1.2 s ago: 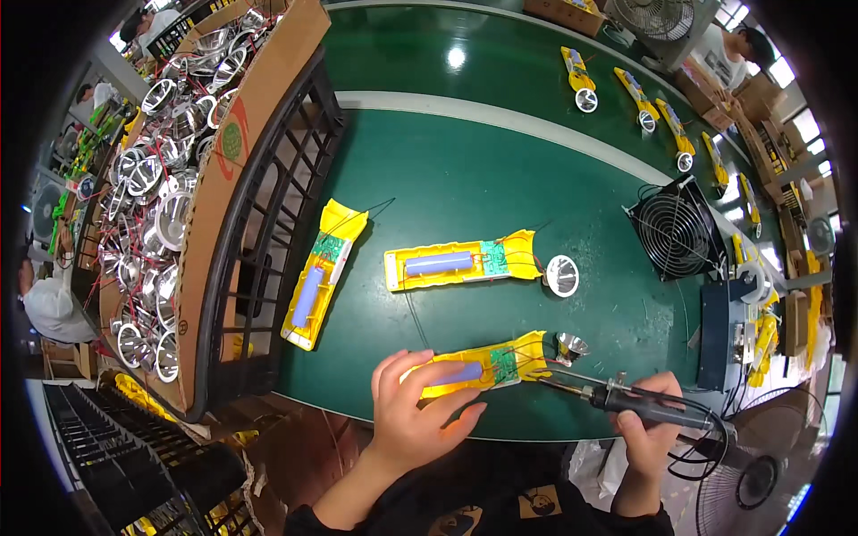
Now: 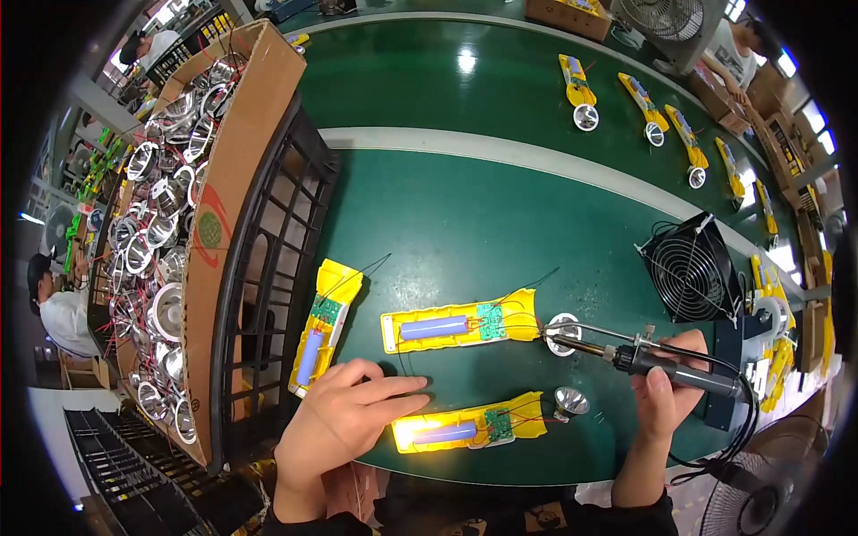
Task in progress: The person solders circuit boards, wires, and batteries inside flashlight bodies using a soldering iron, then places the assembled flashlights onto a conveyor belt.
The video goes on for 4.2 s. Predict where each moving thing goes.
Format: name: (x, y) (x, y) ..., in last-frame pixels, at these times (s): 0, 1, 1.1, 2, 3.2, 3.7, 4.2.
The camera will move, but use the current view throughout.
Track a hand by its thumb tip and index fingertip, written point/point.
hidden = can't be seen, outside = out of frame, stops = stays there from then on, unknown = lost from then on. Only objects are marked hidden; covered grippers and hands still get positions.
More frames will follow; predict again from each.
black soldering iron with solder feeder: (657, 364) (623, 355) (621, 354) (607, 357) (646, 359) (685, 405) (663, 409)
yellow flashlight body with battery and reflector: (464, 323) (464, 323) (464, 323) (464, 323) (476, 321) (478, 319) (481, 139)
left hand: (392, 411)/(412, 399) (456, 360)/(465, 349) (460, 356)/(467, 345) (464, 354)/(470, 341) (468, 347)/(468, 341) (463, 341)/(463, 340) (470, 173)/(450, 145)
right hand: (653, 370)/(667, 349) (618, 358)/(632, 344) (618, 356)/(632, 344) (603, 354)/(620, 340) (656, 359)/(661, 346) (698, 408)/(699, 400) (663, 407)/(668, 403)

